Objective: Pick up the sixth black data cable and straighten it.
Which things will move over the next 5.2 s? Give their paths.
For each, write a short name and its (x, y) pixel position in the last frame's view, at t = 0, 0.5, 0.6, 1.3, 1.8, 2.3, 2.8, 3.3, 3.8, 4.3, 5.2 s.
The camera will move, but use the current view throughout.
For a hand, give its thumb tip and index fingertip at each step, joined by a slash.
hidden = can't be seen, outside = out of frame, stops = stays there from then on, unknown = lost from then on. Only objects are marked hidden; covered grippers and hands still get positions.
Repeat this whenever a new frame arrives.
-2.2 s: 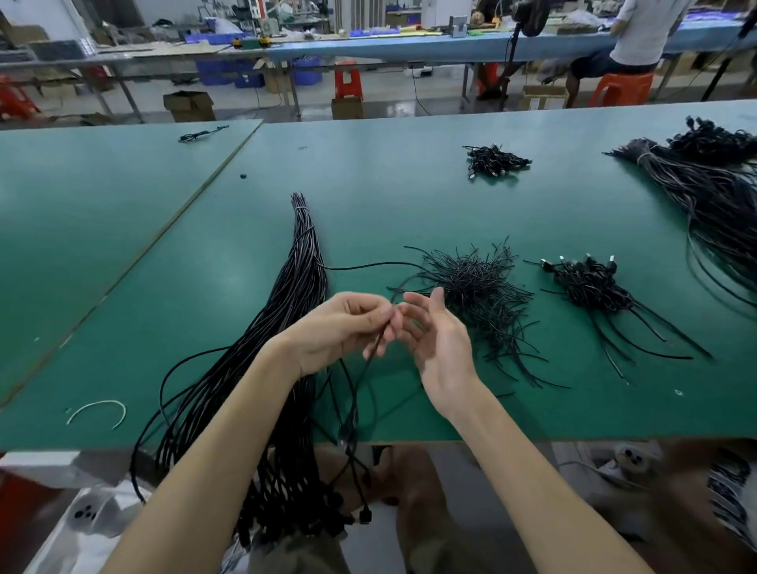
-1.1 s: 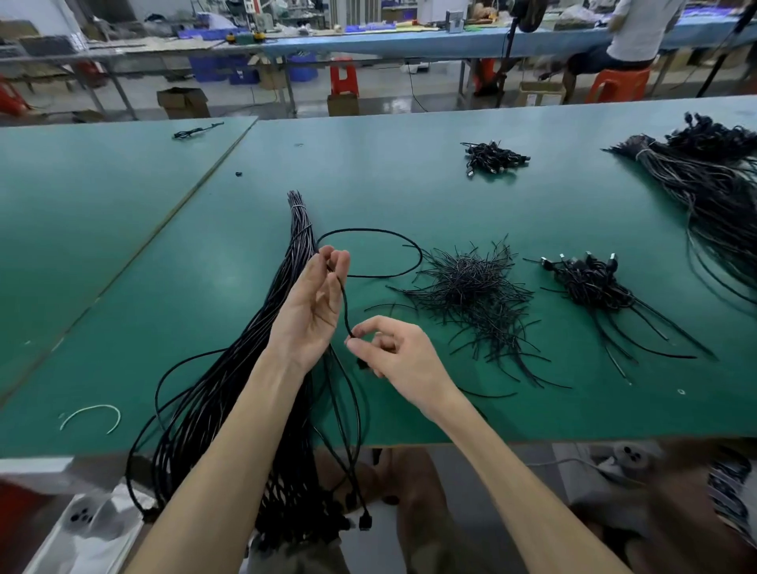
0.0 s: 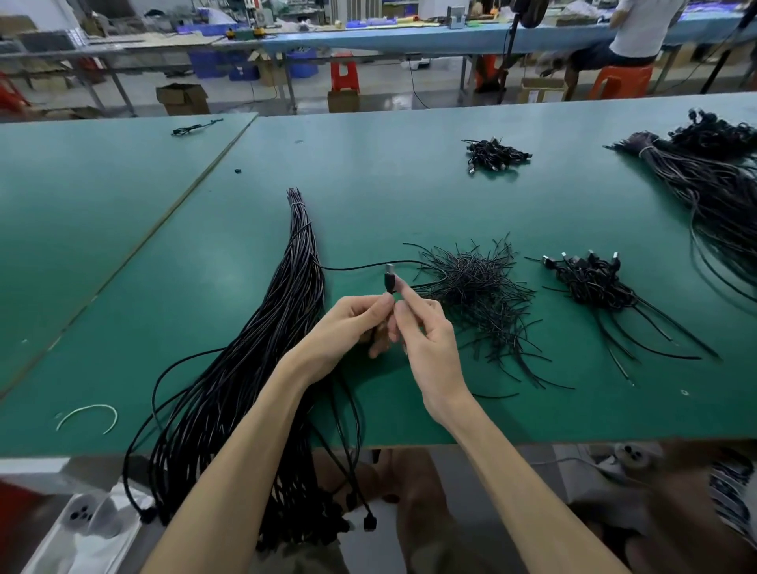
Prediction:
black USB data cable: (408, 288) (386, 302) (387, 302) (352, 335) (371, 320) (362, 312) (337, 313) (362, 325) (354, 318) (338, 274) (348, 331)
left hand: (394, 296)/(397, 332) (346, 266)/(363, 278) (340, 264)/(356, 275) (337, 270)/(334, 313) (373, 332)/(370, 327) (351, 282)/(369, 297) (319, 269)/(320, 312) (345, 333)/(351, 337) (346, 299)/(364, 306) (305, 238)/(329, 271) (337, 339)/(335, 350)
right hand: (399, 303)/(391, 278) (350, 327)/(348, 317) (350, 342)/(350, 323) (358, 335)/(361, 325) (391, 337)/(374, 313) (371, 320)/(361, 327) (351, 332)/(361, 354) (382, 321)/(372, 314) (361, 334)/(358, 318) (349, 336)/(344, 341) (360, 330)/(355, 331)

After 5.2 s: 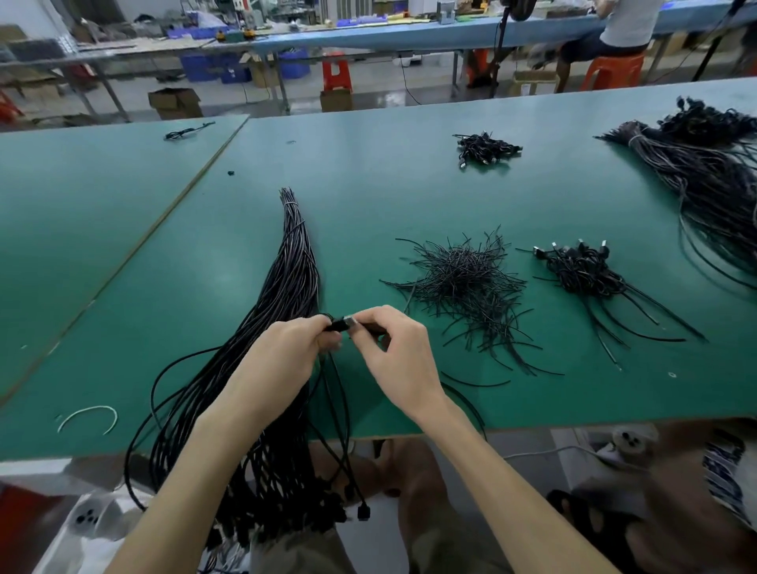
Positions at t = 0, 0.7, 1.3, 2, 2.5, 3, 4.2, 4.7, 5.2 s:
black USB data cable: (341, 325) (316, 304) (320, 311) (357, 296) (350, 305) (346, 311) (355, 313) (363, 315) (355, 317)
left hand: (330, 334)/(329, 345) (303, 268)/(333, 275) (320, 304)/(337, 300) (357, 291)/(376, 283) (342, 302)/(352, 298) (340, 309)/(349, 313) (350, 312)/(360, 314) (359, 311)/(361, 296) (352, 309)/(357, 308)
right hand: (353, 324)/(348, 325) (346, 326)/(343, 336) (345, 335)/(337, 307) (363, 322)/(359, 301) (356, 326)/(355, 291) (353, 334)/(354, 296) (352, 328)/(359, 312) (363, 325)/(358, 308) (357, 326)/(355, 307)

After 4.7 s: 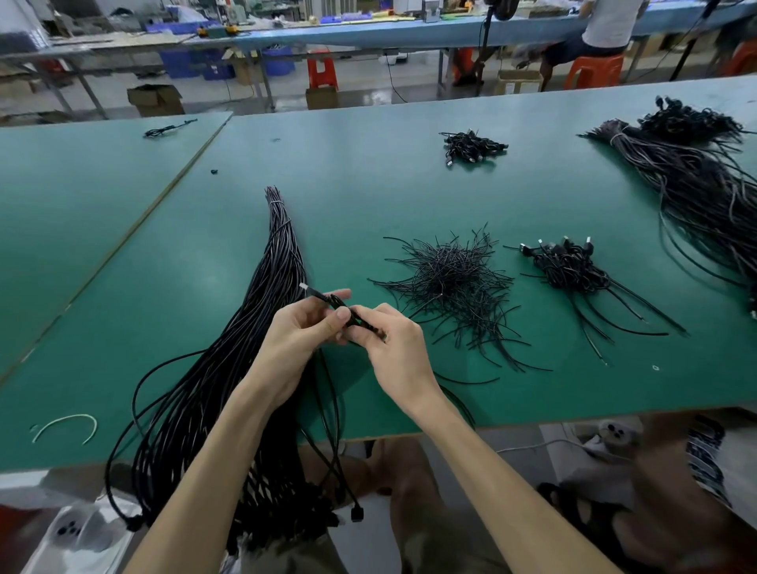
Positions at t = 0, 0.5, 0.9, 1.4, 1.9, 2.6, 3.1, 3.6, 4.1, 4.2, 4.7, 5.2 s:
black USB data cable: (351, 316) (343, 317) (332, 315) (333, 312) (332, 309) (337, 306) (356, 302) (346, 307) (339, 311) stops
black twist tie: hidden hidden hidden hidden hidden hidden (359, 280) (355, 308) (353, 317) (351, 317) stops
left hand: (347, 311)/(349, 296) (340, 310)/(345, 308) (341, 315)/(343, 316) (341, 312)/(344, 315) (424, 266)/(428, 255) (428, 246)/(426, 249) (349, 299)/(347, 296) (348, 323)/(340, 299) (344, 329)/(354, 301) (344, 331)/(353, 318) (344, 326)/(358, 308) (341, 330)/(359, 310)
right hand: (351, 325)/(345, 309) (345, 327)/(342, 308) (337, 328)/(348, 329) (344, 327)/(348, 338) (370, 350)/(362, 361) (374, 348)/(368, 357) (358, 311)/(354, 336) (354, 318)/(352, 342) (348, 320)/(330, 329) (349, 320)/(338, 338) (350, 320)/(333, 312) (347, 322)/(333, 311)

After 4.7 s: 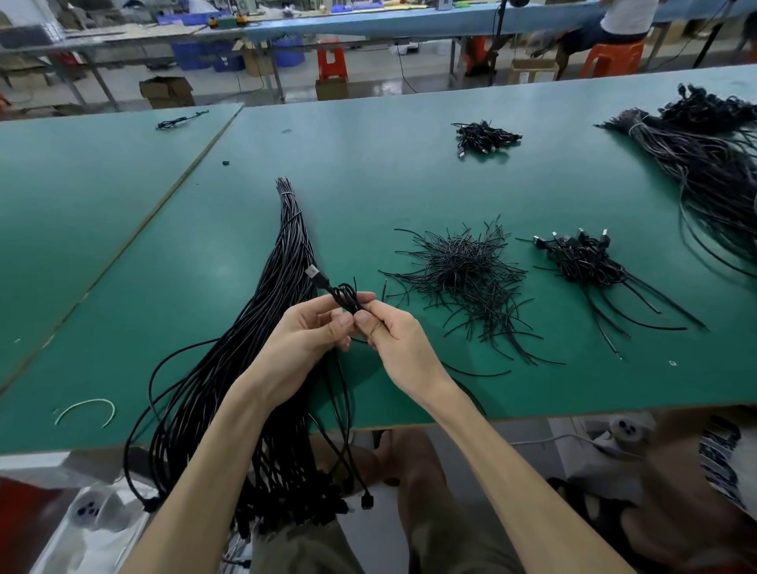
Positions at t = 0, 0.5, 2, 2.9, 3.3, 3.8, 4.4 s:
left hand: (355, 317)/(369, 299) (352, 321)/(371, 301) (351, 311)/(358, 305) (349, 310)/(349, 326) (341, 311)/(344, 331) (347, 312)/(350, 310) (356, 321)/(353, 315)
right hand: (361, 311)/(344, 303) (358, 313)/(344, 302) (359, 310)/(360, 331) (360, 306)/(360, 334) (356, 308)/(352, 333) (369, 301)/(361, 320) (365, 307)/(360, 320)

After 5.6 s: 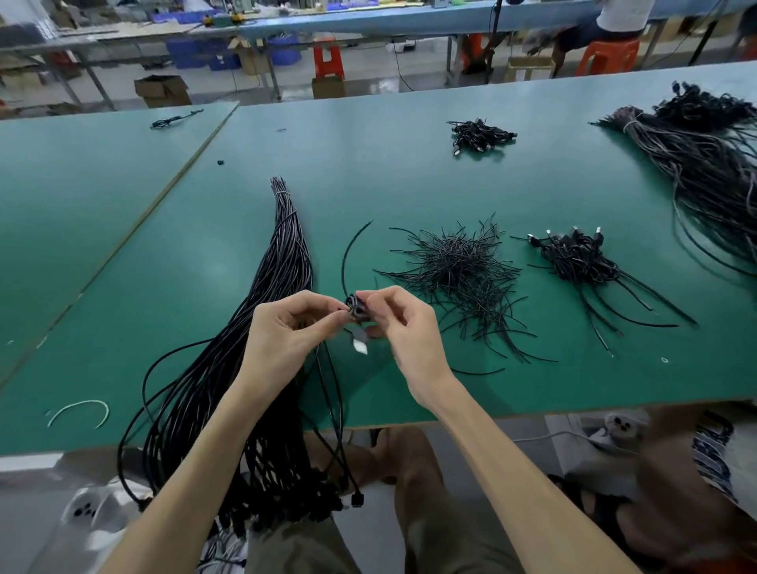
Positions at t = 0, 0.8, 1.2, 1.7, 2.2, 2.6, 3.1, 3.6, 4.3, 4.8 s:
left hand: (346, 318)/(345, 313) (354, 302)/(358, 303) (352, 302)/(352, 297) (358, 305)/(358, 301) (353, 306)/(354, 301) (348, 298)/(352, 306) (351, 294)/(348, 319) (344, 294)/(335, 323) (336, 290)/(334, 321) (343, 294)/(333, 326)
right hand: (368, 297)/(358, 298) (379, 316)/(376, 311) (390, 282)/(383, 305) (363, 298)/(362, 321) (358, 310)/(356, 292) (363, 308)/(362, 315) (358, 310)/(362, 317) (356, 316)/(357, 307) (361, 312)/(351, 306) (352, 322)/(367, 281)

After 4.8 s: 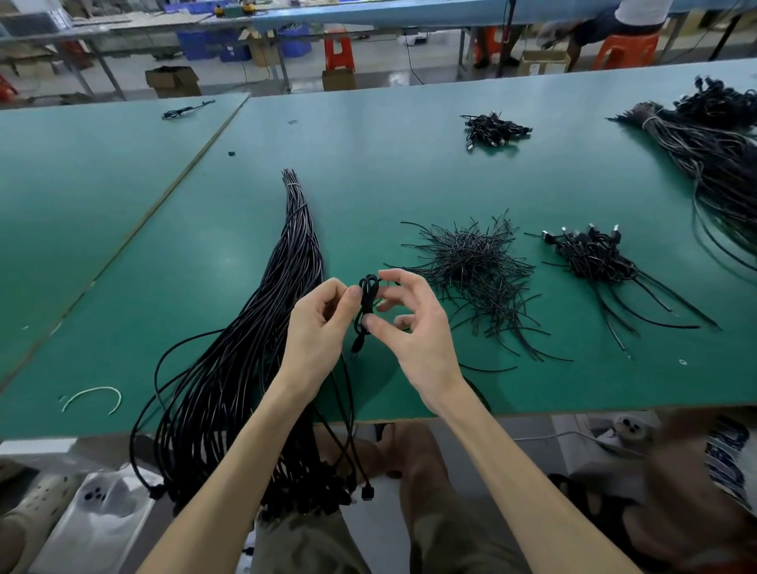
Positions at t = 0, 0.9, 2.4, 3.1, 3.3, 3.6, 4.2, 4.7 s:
black USB data cable: (365, 305) (350, 280) (350, 318) (365, 301) (369, 300) (370, 296) (354, 301) (360, 301)
black twist tie: (361, 302) (344, 281) (349, 315) (359, 299) (362, 300) (366, 299) hidden hidden
left hand: (355, 287)/(345, 319) (335, 277)/(341, 299) (348, 290)/(339, 321) (351, 284)/(346, 315) (355, 285)/(352, 318) (359, 285)/(366, 302) (354, 295)/(365, 309) (356, 293)/(373, 300)
right hand: (364, 315)/(380, 275) (380, 294)/(363, 321) (365, 320)/(358, 315) (350, 320)/(363, 323) (356, 320)/(373, 317) (373, 307)/(384, 309) (366, 304)/(369, 320) (363, 313)/(373, 326)

